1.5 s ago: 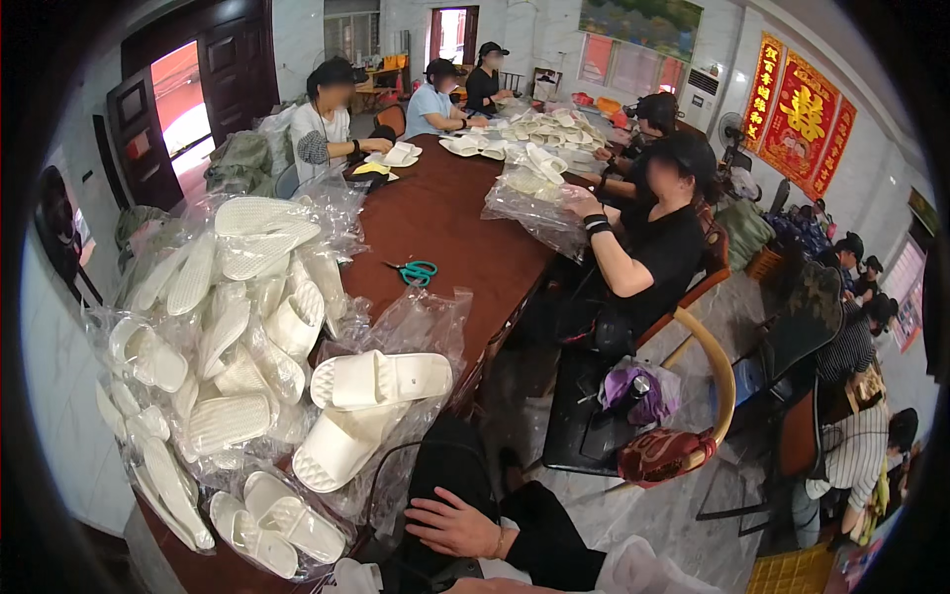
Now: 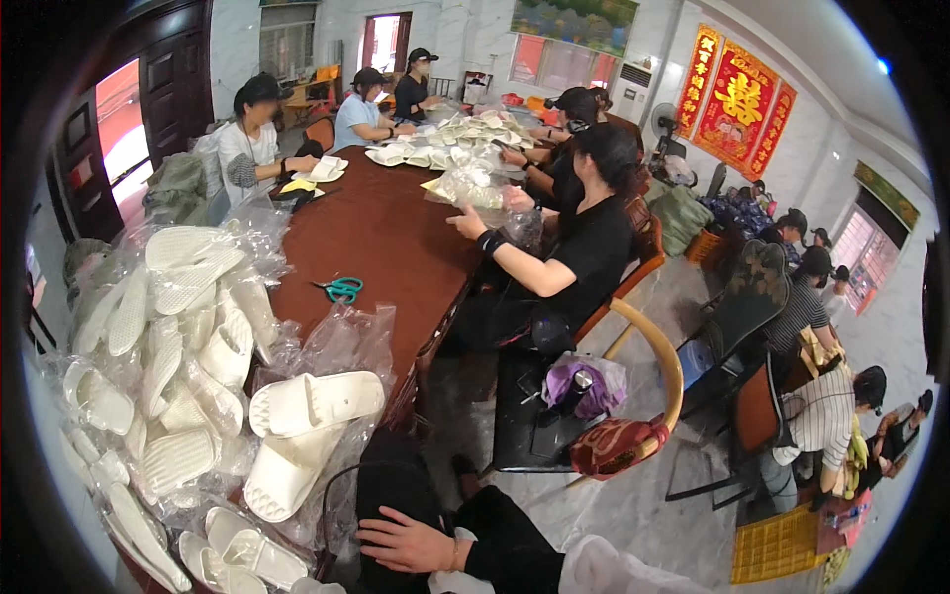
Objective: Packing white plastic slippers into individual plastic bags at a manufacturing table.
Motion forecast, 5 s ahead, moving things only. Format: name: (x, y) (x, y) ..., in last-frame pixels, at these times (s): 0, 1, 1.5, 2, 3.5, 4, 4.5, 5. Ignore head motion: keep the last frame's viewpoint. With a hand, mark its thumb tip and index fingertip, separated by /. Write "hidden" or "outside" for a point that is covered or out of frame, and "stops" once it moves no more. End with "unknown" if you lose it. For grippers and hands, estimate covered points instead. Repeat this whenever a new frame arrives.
crumpled white tissue: hidden hidden hidden (342, 591) outside (359, 585) outside hidden
left hand: outside outside/(613, 580) outside outside outside (360, 579)/(349, 530) outside outside
right hand: (381, 562)/(365, 548) (383, 562)/(365, 548) (384, 563)/(368, 549) (388, 558)/(372, 544) (380, 561)/(365, 548) (390, 562)/(373, 550) (397, 561)/(371, 555) (450, 466)/(431, 442)

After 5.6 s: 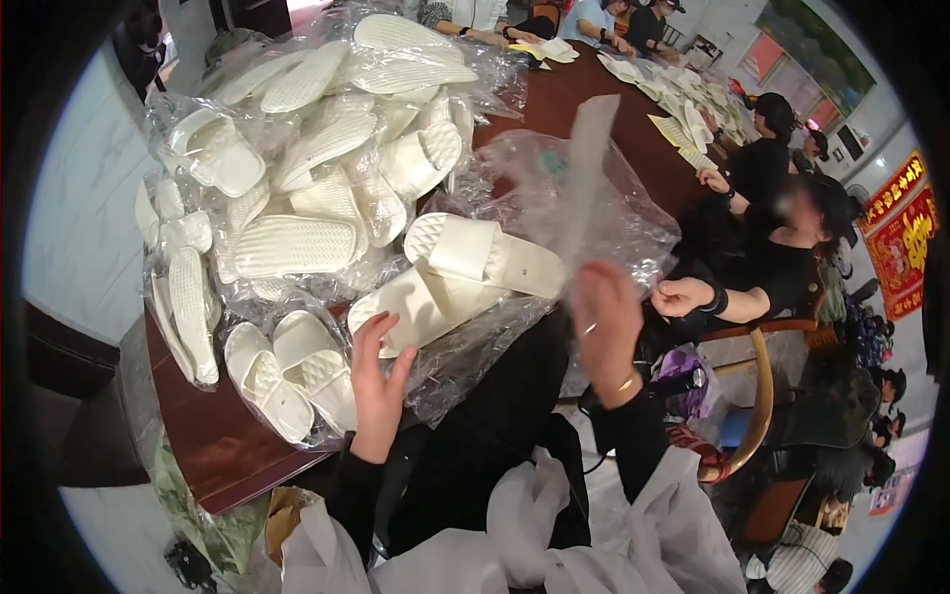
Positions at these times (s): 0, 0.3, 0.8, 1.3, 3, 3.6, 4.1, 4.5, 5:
pair of white slippers: (453, 279) (453, 279) (453, 279) (453, 279) (553, 175) (653, 129) stops
clear plastic bag: (586, 208) (496, 258) (493, 294) (499, 336) (507, 372) (504, 352) (484, 276) hidden hidden
clear plastic bag: hidden hidden hidden hidden hidden (589, 196) (633, 80) (464, 270) (478, 285)
left hand: (407, 352)/(393, 316) (392, 344)/(363, 307) (363, 340)/(336, 305) (379, 349)/(364, 319) (430, 398)/(426, 372) (421, 398)/(422, 382) (375, 323)/(374, 317) (369, 316)/(377, 302) (408, 342)/(385, 314)
right hand: (579, 301)/(582, 277) (457, 383)/(448, 362) (511, 320)/(518, 274) (544, 387)/(552, 350) (622, 115)/(601, 109) (583, 229)/(581, 203) (664, 159)/(680, 140) (495, 349)/(469, 324) (502, 355)/(467, 325)

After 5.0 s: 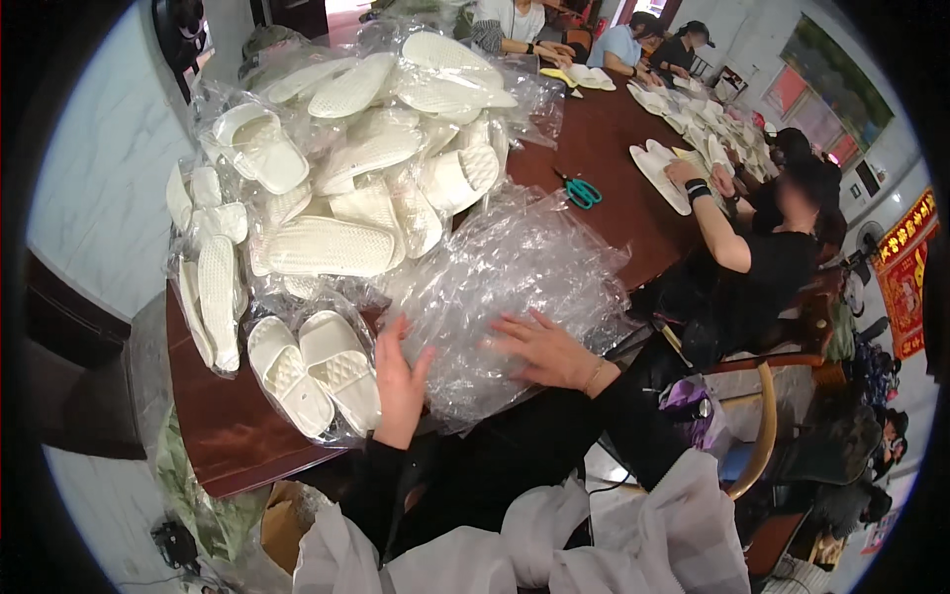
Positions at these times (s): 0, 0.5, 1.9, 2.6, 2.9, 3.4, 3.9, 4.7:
pair of white slippers: (315, 373) (315, 373) (315, 373) (315, 373) (315, 373) (285, 351) (504, 292) (492, 310)
clear plastic bag: (505, 304) (510, 304) (495, 297) (485, 306) (486, 297) (486, 297) (486, 297) hidden
clear plastic bag: (315, 373) (315, 373) (315, 373) (315, 373) (315, 373) (295, 352) (515, 281) (500, 311)
left hand: (431, 353)/(412, 325) (370, 313)/(366, 305) (447, 406)/(471, 387) (471, 390)/(447, 328) (466, 377)/(442, 325) (477, 373)/(457, 330) (469, 381)/(441, 322) (460, 379)/(438, 332)
right hand: (517, 372)/(488, 342) (527, 382)/(508, 375) (559, 302)/(565, 271) (522, 316)/(516, 274) (434, 319)/(426, 304) (340, 347)/(325, 333) (590, 195)/(569, 186) (560, 275)/(555, 267)

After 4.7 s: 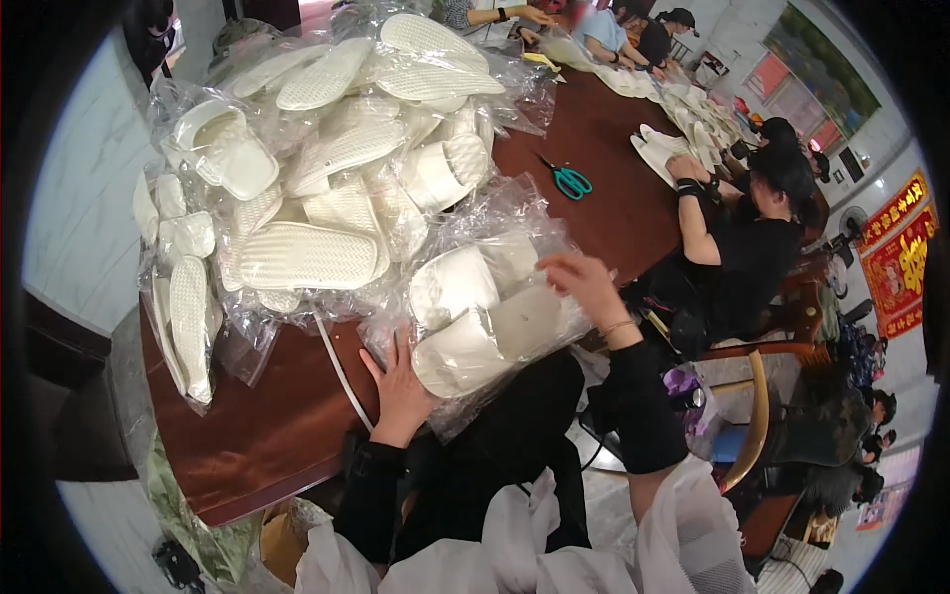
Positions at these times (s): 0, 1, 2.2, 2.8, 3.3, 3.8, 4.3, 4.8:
pair of white slippers: (482, 312) (482, 314) (485, 314) (498, 310) (490, 322) (481, 309) (634, 203) (548, 270)
clear plastic bag: (490, 312) (492, 313) (490, 312) (503, 308) (485, 319) (488, 310) (495, 294) (490, 282)
left hand: (450, 384)/(424, 336) (455, 391)/(411, 331) (445, 393)/(413, 334) (444, 385)/(413, 327) (451, 363)/(419, 315) (447, 375)/(408, 326) (454, 376)/(415, 328) (454, 375)/(423, 329)
right hand: (554, 271)/(548, 263) (545, 306)/(541, 290) (527, 289)/(528, 268) (543, 268)/(543, 247) (524, 274)/(531, 262) (530, 259)/(539, 255) (691, 227)/(686, 230) (598, 256)/(600, 264)

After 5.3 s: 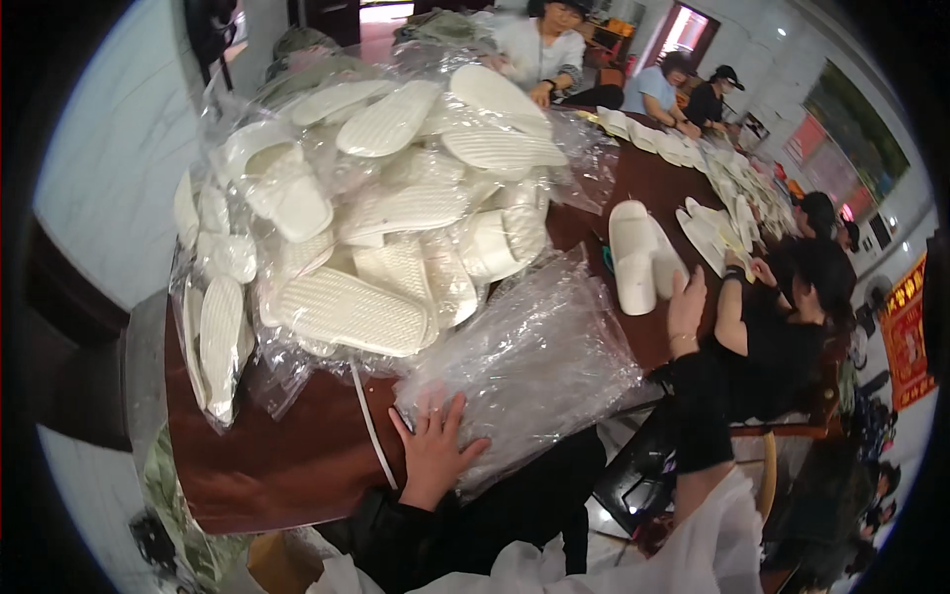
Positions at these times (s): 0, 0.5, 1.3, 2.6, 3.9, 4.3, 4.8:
pair of white slippers: (352, 312) (330, 289) (506, 392) (519, 400) (508, 406) (531, 393) (489, 356)
clear plastic bag: (352, 315) (338, 304) (514, 380) (550, 405) (526, 402) (553, 396) (494, 355)
left hand: (482, 444)/(456, 398) (484, 442)/(457, 401) (457, 442)/(435, 398) (475, 436)/(439, 391) (471, 441)/(441, 401) (460, 432)/(448, 393) (379, 357)/(365, 323)
right hand: (669, 271)/(689, 265) (411, 315)/(391, 278) (583, 353)/(584, 336) (682, 387)/(679, 371) (555, 387)/(566, 357) (601, 391)/(612, 359) (538, 366)/(551, 346)

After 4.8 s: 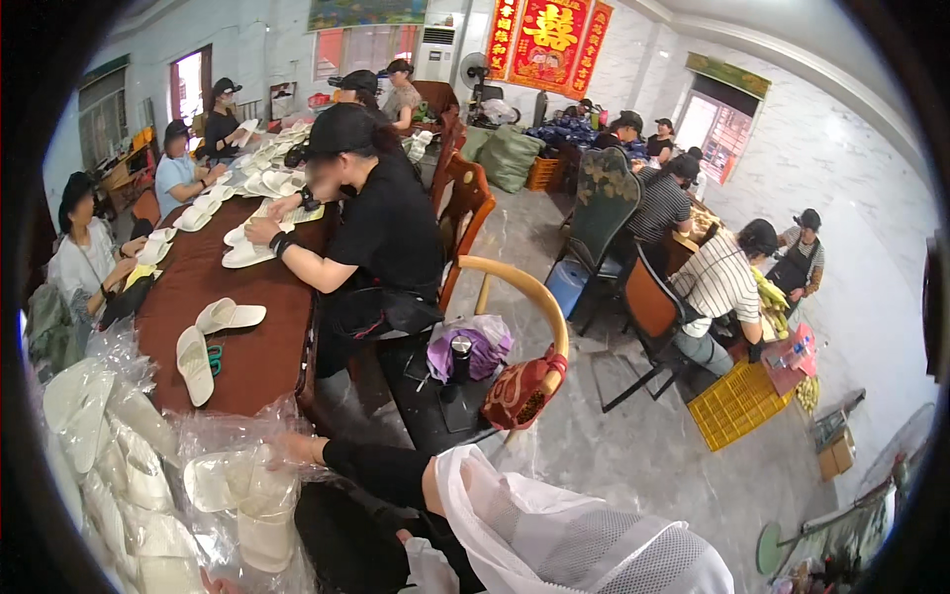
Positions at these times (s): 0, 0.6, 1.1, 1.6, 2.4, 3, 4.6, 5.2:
pair of white slippers: (249, 502) (251, 510) (263, 529) (262, 543) (267, 529) (272, 536) (255, 508) (206, 312)
clear plastic bag: (249, 497) (263, 511) (265, 523) (266, 537) (273, 527) (270, 541) (257, 520) (254, 515)
left hand: (232, 582)/(203, 577) (230, 584)/(233, 572) (227, 582)/(220, 575) (229, 585)/(237, 589) outside/(242, 586) (288, 588)/(244, 589) (275, 584)/(242, 585) (275, 581)/(241, 583)
right hand: (272, 467)/(262, 445) (264, 467)/(248, 445) (264, 479)/(244, 458) (269, 488)/(244, 469) (258, 478)/(248, 459) (257, 491)/(255, 473) (243, 461)/(230, 441) (251, 227)/(253, 219)

